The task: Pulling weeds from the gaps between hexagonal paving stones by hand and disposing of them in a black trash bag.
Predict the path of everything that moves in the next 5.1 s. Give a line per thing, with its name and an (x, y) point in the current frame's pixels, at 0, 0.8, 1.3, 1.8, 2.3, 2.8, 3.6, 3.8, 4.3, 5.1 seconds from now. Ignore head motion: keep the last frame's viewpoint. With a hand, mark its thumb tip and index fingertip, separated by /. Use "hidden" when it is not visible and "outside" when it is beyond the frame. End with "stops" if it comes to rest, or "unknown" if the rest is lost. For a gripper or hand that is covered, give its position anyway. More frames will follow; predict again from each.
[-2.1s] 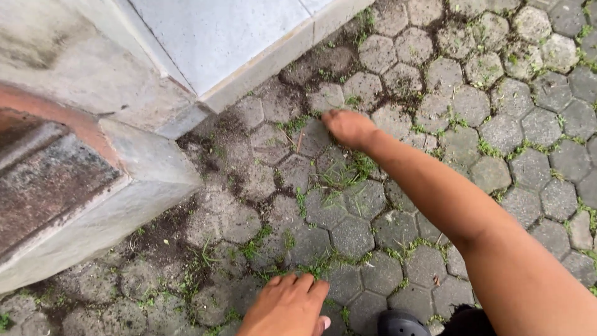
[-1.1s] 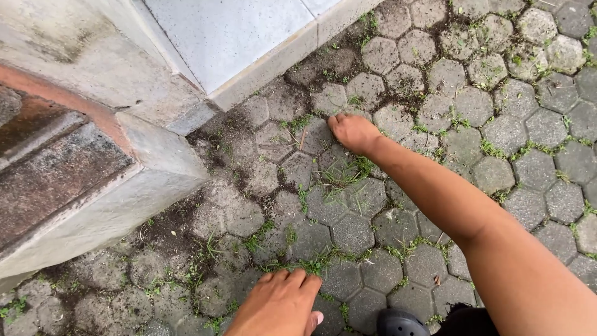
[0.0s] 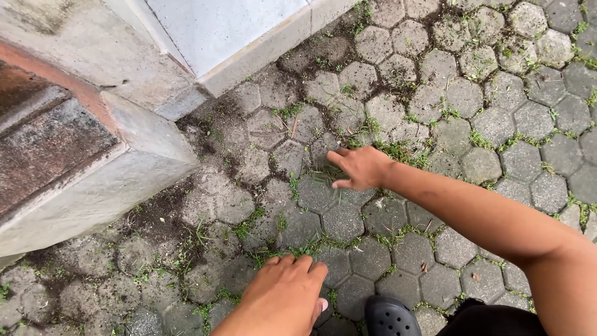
right hand: (331, 186)/(333, 167) (336, 188)/(342, 195) (334, 198)/(326, 164) (333, 182)/(328, 178) (332, 174)/(328, 177) (334, 176)/(328, 173) (320, 181)/(322, 180) (320, 174)/(328, 180) (332, 175)/(329, 174) (329, 185)/(337, 173)

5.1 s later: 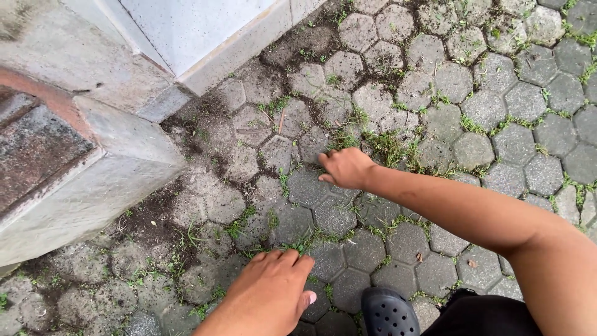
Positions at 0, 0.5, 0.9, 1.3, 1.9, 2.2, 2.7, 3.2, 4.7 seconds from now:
bunch of green weeds: (386, 146) (386, 146) (386, 146) (386, 146) (386, 146) (386, 146) (386, 146) (386, 146) (368, 143)
left hand: (312, 297)/(305, 275) (311, 298)/(305, 273) (310, 300)/(305, 277) (298, 307)/(293, 283) (300, 304)/(295, 281) (297, 304)/(292, 281) (287, 305)/(281, 282) (283, 303)/(279, 282) (300, 297)/(300, 266)
right hand: (319, 177)/(328, 165) (337, 172)/(318, 165) (360, 144)/(358, 146) (324, 176)/(332, 168) (353, 145)/(353, 155) (301, 202)/(288, 168) (287, 188)/(288, 189) (282, 173)/(287, 170) (350, 134)/(351, 125)

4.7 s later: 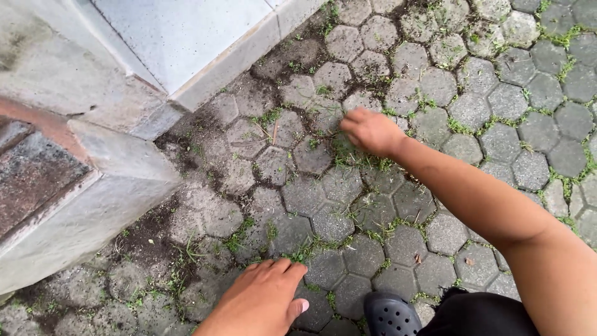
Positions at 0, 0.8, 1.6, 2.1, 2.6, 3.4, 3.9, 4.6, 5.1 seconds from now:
bunch of green weeds: (359, 149) (370, 153) (363, 150) (345, 157) (351, 153) (377, 156) (391, 153) (342, 153) (343, 145)
left hand: (303, 307)/(301, 276) (311, 294)/(306, 270) (311, 295)/(307, 267) (303, 300)/(300, 267) (308, 304)/(306, 269) (306, 304)/(302, 268) (309, 301)/(305, 269) (305, 302)/(304, 270) (302, 303)/(303, 269)
right hand: (341, 142)/(341, 133) (352, 135)/(348, 139) (353, 138)/(355, 142) (347, 145)/(332, 136) (355, 155)/(346, 144) (395, 162)/(377, 157) (396, 156)/(387, 149) (344, 166)/(337, 154) (357, 150)/(348, 155)

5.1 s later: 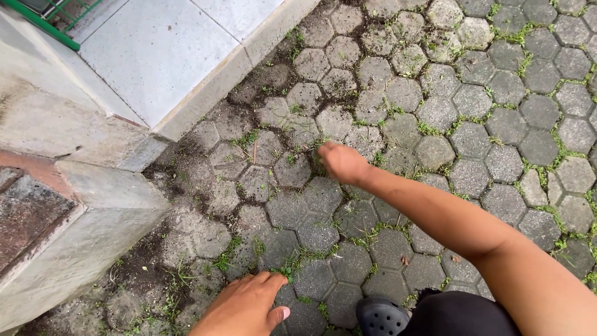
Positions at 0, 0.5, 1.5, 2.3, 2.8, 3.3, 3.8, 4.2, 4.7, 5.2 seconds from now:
bunch of green weeds: (322, 159) (323, 154) (321, 150) (385, 110) (361, 120) (365, 124) (400, 107) (392, 121) (392, 134) (418, 111)
left hand: (285, 314)/(286, 282) (284, 315)/(285, 282) (285, 308)/(283, 280) (285, 310)/(279, 282) (282, 311)/(278, 284) (284, 308)/(284, 279) (283, 314)/(284, 279) (284, 308)/(283, 281) (287, 306)/(286, 278) (357, 308)/(361, 289)
right hand: (333, 162)/(325, 167) (336, 170)/(324, 174) (321, 142)/(318, 142) (378, 99)/(378, 96) (360, 112)/(359, 119) (355, 125)/(361, 119) (400, 97)/(402, 103) (384, 114)/(389, 111) (380, 129)/(384, 127) (418, 96)/(416, 95)

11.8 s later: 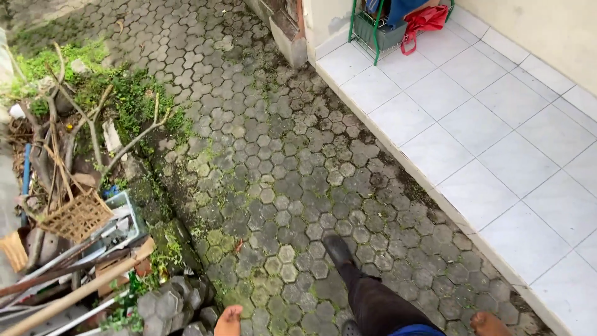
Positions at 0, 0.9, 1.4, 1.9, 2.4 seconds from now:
right hand: (457, 308)/(462, 316) (272, 104)/(277, 108) (263, 71)/(264, 76) (261, 67)/(265, 70) (266, 73)/(275, 73)

